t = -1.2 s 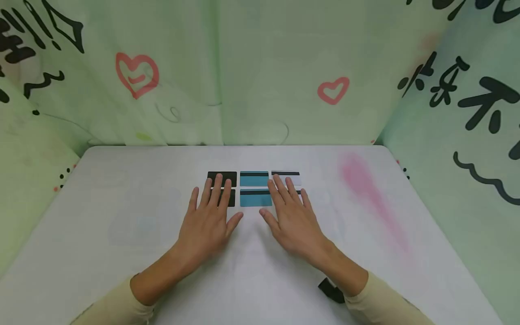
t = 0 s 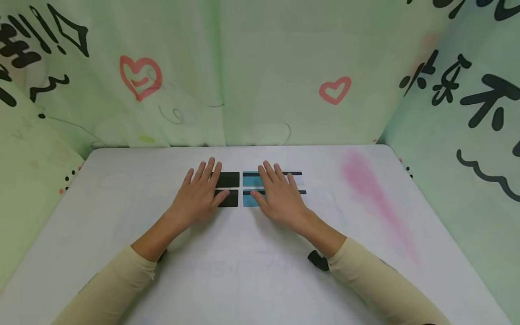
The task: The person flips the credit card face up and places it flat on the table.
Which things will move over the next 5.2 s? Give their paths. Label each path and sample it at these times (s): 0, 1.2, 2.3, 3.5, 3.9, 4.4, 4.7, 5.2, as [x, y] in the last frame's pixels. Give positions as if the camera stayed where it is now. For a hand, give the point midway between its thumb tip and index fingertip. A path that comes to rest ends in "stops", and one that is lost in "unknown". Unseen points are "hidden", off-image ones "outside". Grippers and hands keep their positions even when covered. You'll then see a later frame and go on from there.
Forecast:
plain black credit card: [226, 180] [226, 180] [226, 180] [224, 177] [223, 173] [225, 170] stops
right hand: [263, 178] [258, 171] [245, 174] [243, 175] [242, 172] [243, 166] stops

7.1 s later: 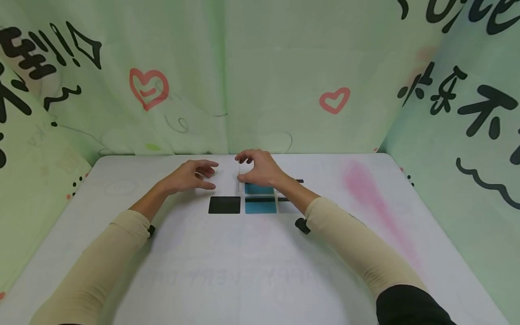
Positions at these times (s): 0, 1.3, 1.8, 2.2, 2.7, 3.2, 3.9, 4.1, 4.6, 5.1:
plain black credit card: [240, 174] [237, 174] [234, 174] [229, 178] [227, 178] [227, 179] [226, 183] stops
right hand: [245, 168] [244, 179] stops

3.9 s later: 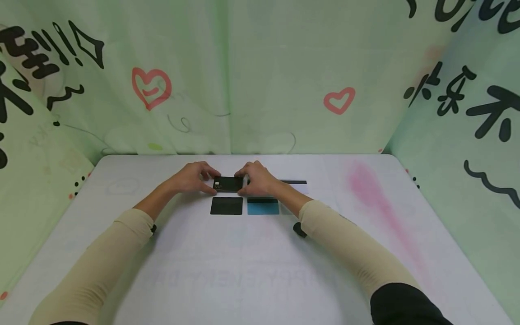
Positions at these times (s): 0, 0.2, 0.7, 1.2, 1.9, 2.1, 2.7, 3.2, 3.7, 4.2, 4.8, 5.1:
left hand: [226, 184] [226, 184] [226, 185] [225, 184] [226, 191] [225, 195] [226, 201] stops
right hand: [244, 184] [244, 184] [245, 184] [246, 183] [245, 192] [244, 196] [245, 203] [245, 204] [245, 205] [245, 205] [246, 201] [246, 196]

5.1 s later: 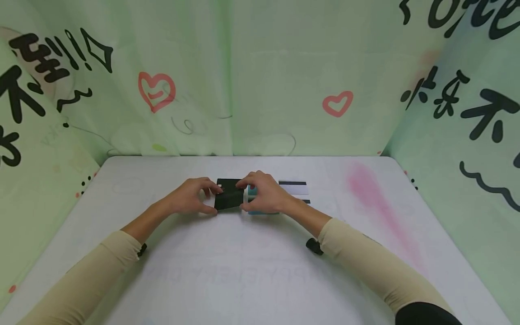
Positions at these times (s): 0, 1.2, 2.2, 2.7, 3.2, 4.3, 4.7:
black VIP card: [229, 200] [241, 198] [241, 197] [241, 197] [241, 195] [237, 195] [234, 196]

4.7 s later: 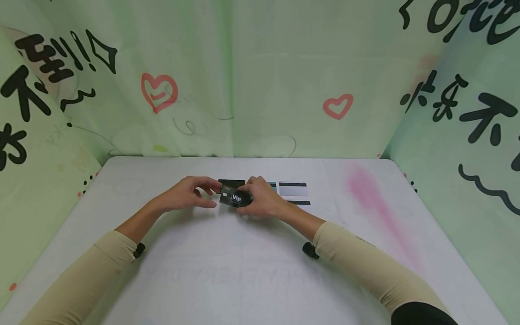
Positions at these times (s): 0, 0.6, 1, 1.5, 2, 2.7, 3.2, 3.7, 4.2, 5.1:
black VIP card: [235, 197] [231, 199] [229, 200] [228, 203] stops
left hand: [227, 195] [229, 198] [227, 199] [226, 202] [226, 204] [227, 205] [230, 202] [245, 190] [258, 181] [263, 181]
right hand: [245, 200] [242, 200] [244, 200] [245, 204] [245, 206] [245, 207] [250, 205] [261, 192] [275, 181] [280, 181]

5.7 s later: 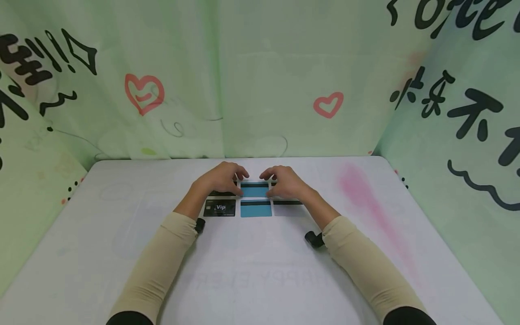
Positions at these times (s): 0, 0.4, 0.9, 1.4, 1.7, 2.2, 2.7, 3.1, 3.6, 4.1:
right hand: [271, 186] [271, 187] [270, 187] [271, 187] [271, 187] [269, 186] [271, 186] [271, 184] [270, 182] [268, 175]

